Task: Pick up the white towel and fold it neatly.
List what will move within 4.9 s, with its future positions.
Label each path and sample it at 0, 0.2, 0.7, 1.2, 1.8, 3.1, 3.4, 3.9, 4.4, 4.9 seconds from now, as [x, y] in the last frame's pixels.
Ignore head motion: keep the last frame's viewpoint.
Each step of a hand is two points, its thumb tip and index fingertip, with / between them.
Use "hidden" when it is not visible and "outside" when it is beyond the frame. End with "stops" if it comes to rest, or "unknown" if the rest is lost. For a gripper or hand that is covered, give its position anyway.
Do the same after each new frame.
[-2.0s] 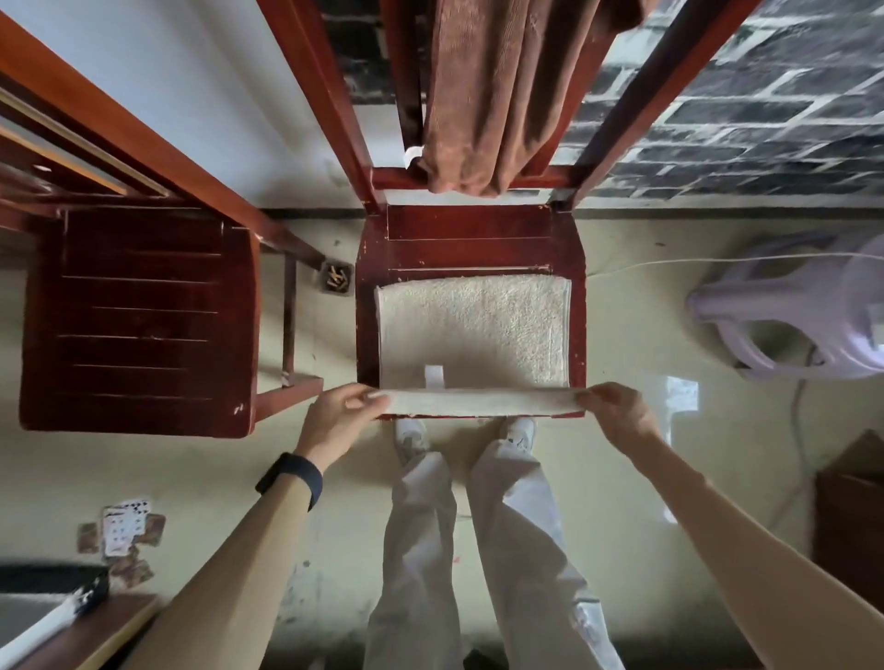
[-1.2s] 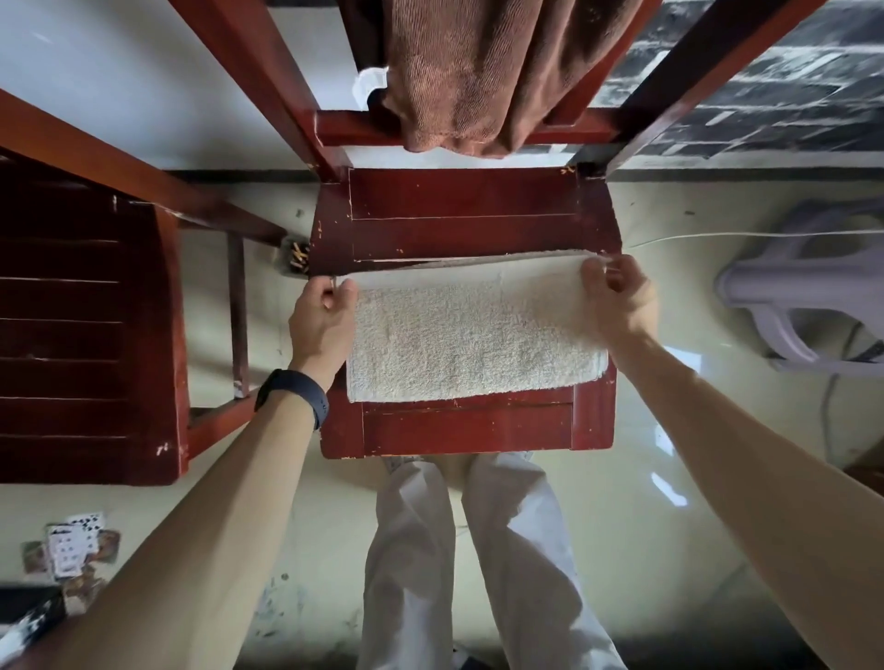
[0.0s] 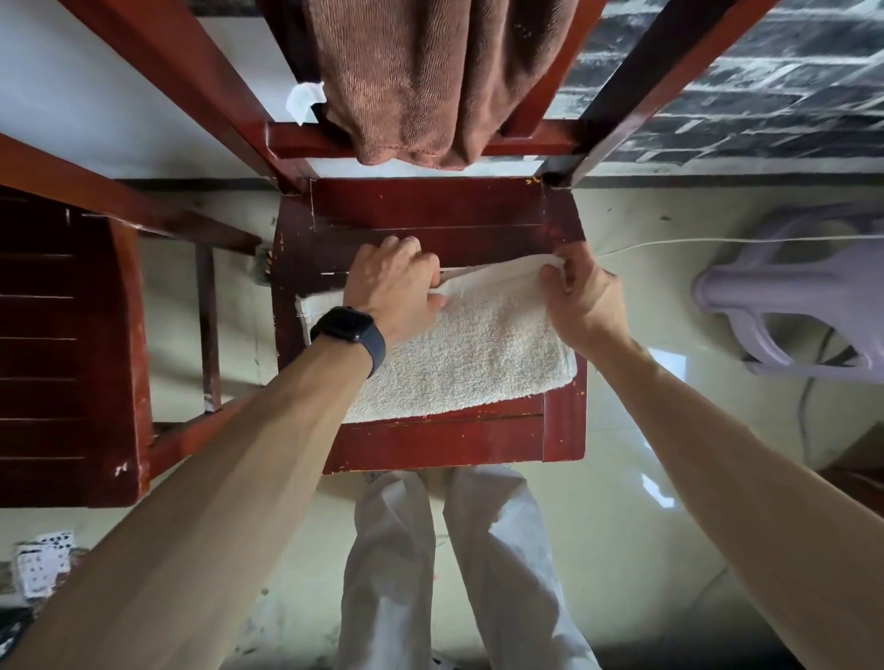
white towel: [453, 341] [452, 342] [447, 341] [439, 337] [445, 341] [431, 399] [428, 433] [432, 384] [441, 358] [440, 357]
left hand: [443, 289]/[431, 281] [435, 276]/[426, 276] [403, 270]/[398, 257] [403, 327]/[377, 277] [474, 281]/[504, 229] [374, 509]/[359, 495] [367, 539]/[378, 517] [383, 338]/[360, 370] [387, 280]/[375, 313] [383, 279]/[361, 300]
right hand: [555, 265]/[554, 260] [562, 268]/[555, 264] [560, 274]/[571, 270] [489, 310]/[503, 262] [471, 449]/[503, 410] [481, 505]/[508, 511] [494, 532]/[493, 535] [508, 349]/[503, 369] [511, 299]/[506, 329] [505, 292]/[515, 330]

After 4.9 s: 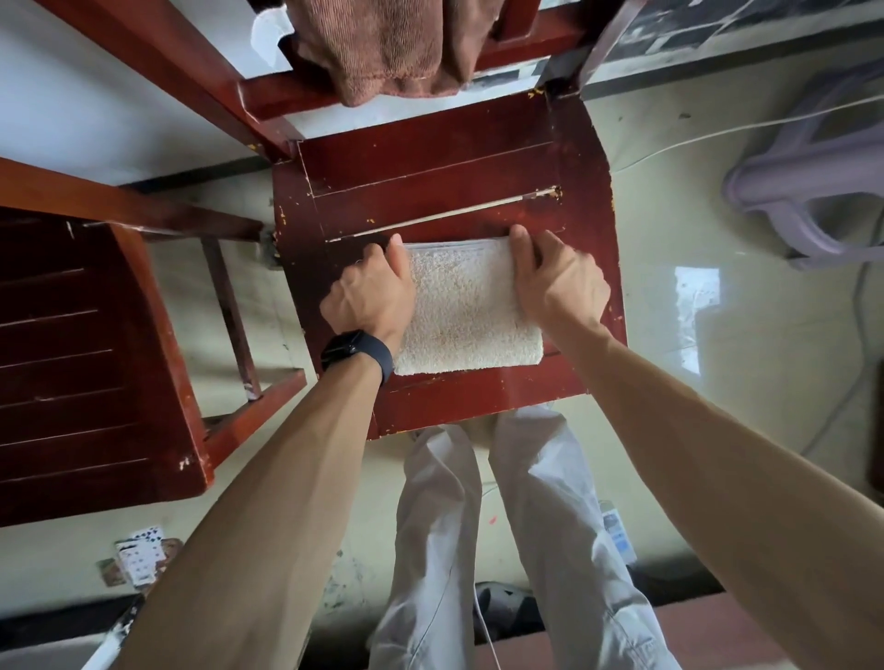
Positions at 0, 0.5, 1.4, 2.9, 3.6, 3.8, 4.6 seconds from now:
white towel: [466, 305] [459, 300] [466, 310] hidden hidden outside outside
left hand: [393, 234]/[374, 262] [450, 307]/[439, 251] [422, 303]/[399, 293] unknown
right hand: [523, 224]/[539, 264] [473, 299]/[485, 249] [511, 297]/[513, 282] unknown

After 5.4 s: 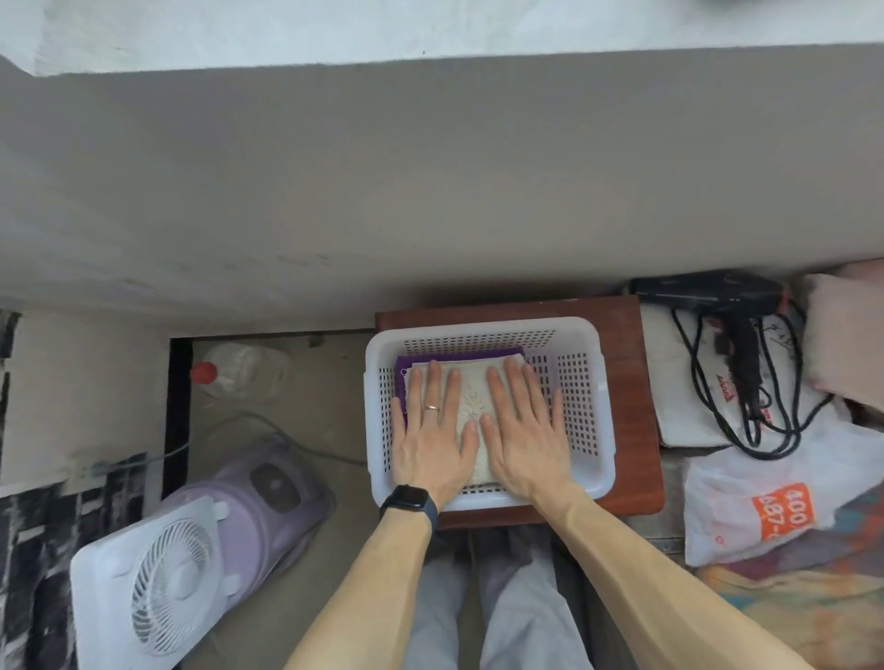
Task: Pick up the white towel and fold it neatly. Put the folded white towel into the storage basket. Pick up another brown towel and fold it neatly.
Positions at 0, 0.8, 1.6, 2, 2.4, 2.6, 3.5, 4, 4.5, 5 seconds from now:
white towel: [472, 412] [468, 397] [473, 476] [473, 476] hidden hidden hidden hidden hidden hidden
left hand: [468, 419]/[446, 371] [467, 406]/[447, 360] [266, 458]/[249, 385] outside unknown
right hand: [490, 415]/[501, 368] [479, 402]/[493, 358] [462, 435]/[415, 383] unknown

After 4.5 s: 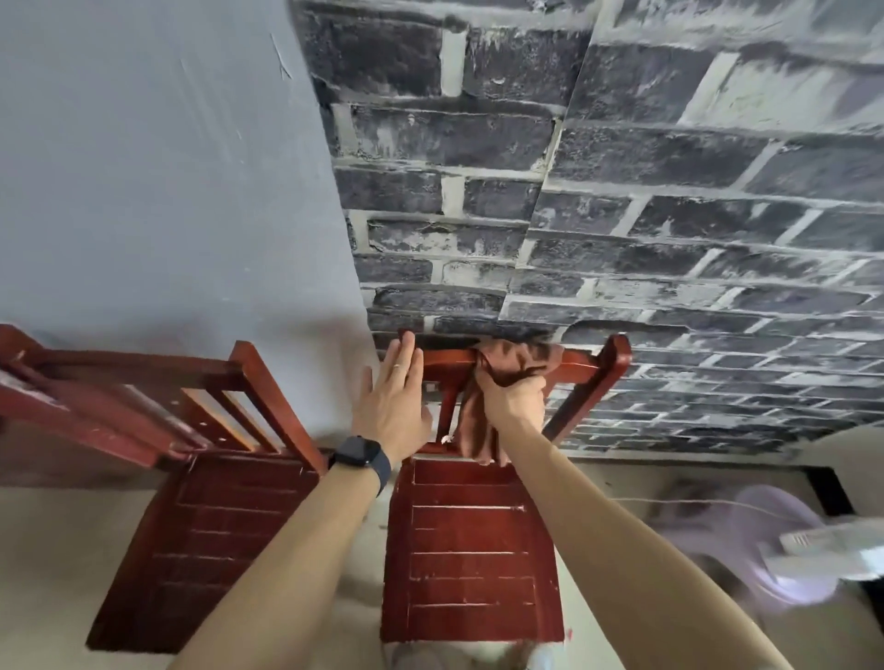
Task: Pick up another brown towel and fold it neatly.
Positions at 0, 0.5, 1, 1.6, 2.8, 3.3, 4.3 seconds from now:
brown towel: [497, 387] [505, 398] [531, 591] [453, 651] [398, 634] [409, 603] outside
left hand: [423, 402]/[415, 346] [464, 370]/[465, 358] [561, 573]/[548, 558] outside/[371, 653] [233, 589]/[251, 575] [238, 581]/[231, 567] outside
right hand: [479, 366]/[519, 384] [540, 374]/[544, 383] [581, 611]/[547, 562] [604, 601]/[574, 638] [554, 596]/[540, 586] [577, 576]/[582, 530] outside

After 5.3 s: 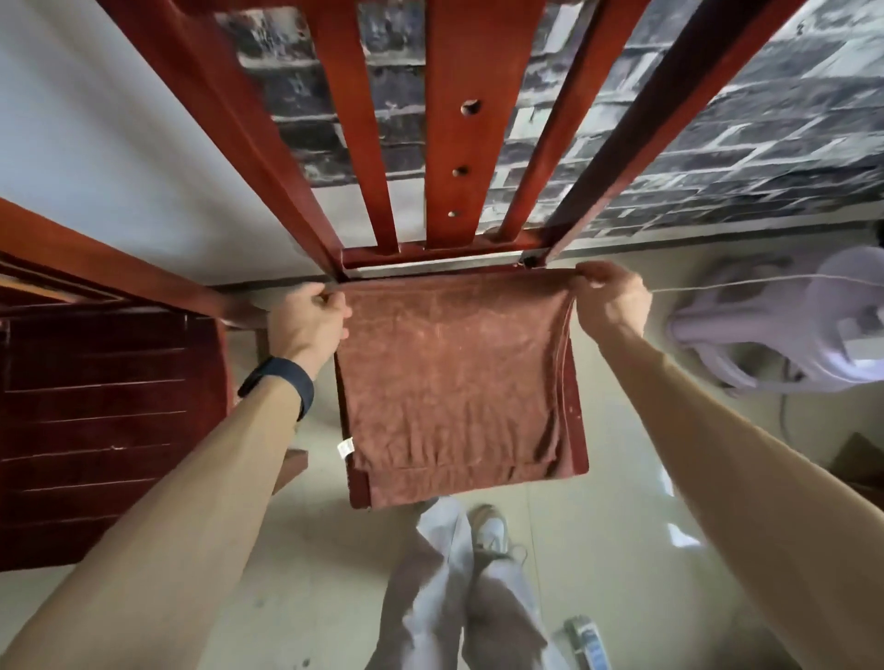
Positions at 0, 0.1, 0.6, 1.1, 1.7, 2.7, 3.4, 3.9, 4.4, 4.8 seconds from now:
brown towel: [453, 384] [455, 377] [456, 370] [456, 375] [463, 380] [461, 385] [497, 504] outside outside outside
left hand: [339, 294]/[329, 285] [351, 305]/[327, 287] [367, 463]/[355, 465] [353, 460]/[357, 461] [379, 492]/[380, 496] [386, 499]/[385, 499] [308, 559]/[294, 546] outside/[234, 658] unknown
right hand: [580, 276]/[582, 261] [561, 292]/[582, 265] [539, 451]/[553, 453] [554, 450]/[562, 454] [557, 463]/[566, 463] [557, 467]/[567, 466] [673, 471]/[685, 466] outside/[871, 564] outside outside

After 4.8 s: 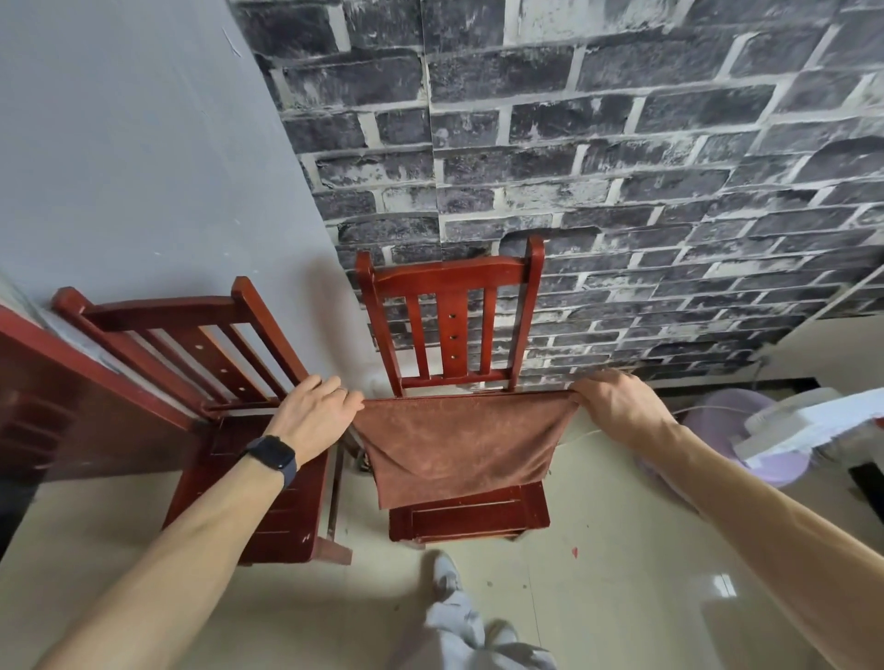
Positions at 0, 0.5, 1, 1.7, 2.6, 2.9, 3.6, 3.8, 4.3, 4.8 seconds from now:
brown towel: [463, 445] [454, 432] [448, 371] [454, 483] [456, 471] stops
left hand: [351, 400]/[339, 410] [350, 424]/[356, 419] [353, 372]/[365, 368] [390, 534]/[391, 531] [398, 436]/[395, 442] [398, 435]/[394, 444] [436, 442]/[436, 436] [437, 440]/[434, 438] [433, 431]/[434, 433] [435, 467]/[425, 443]
right hand: [579, 396]/[582, 398] [550, 400]/[552, 401] [540, 360]/[536, 358] [541, 540]/[539, 539] [516, 439]/[520, 445] [519, 439]/[523, 443] [485, 440]/[485, 435] [486, 442]/[487, 438] [487, 434]/[486, 432] [478, 456]/[483, 434]

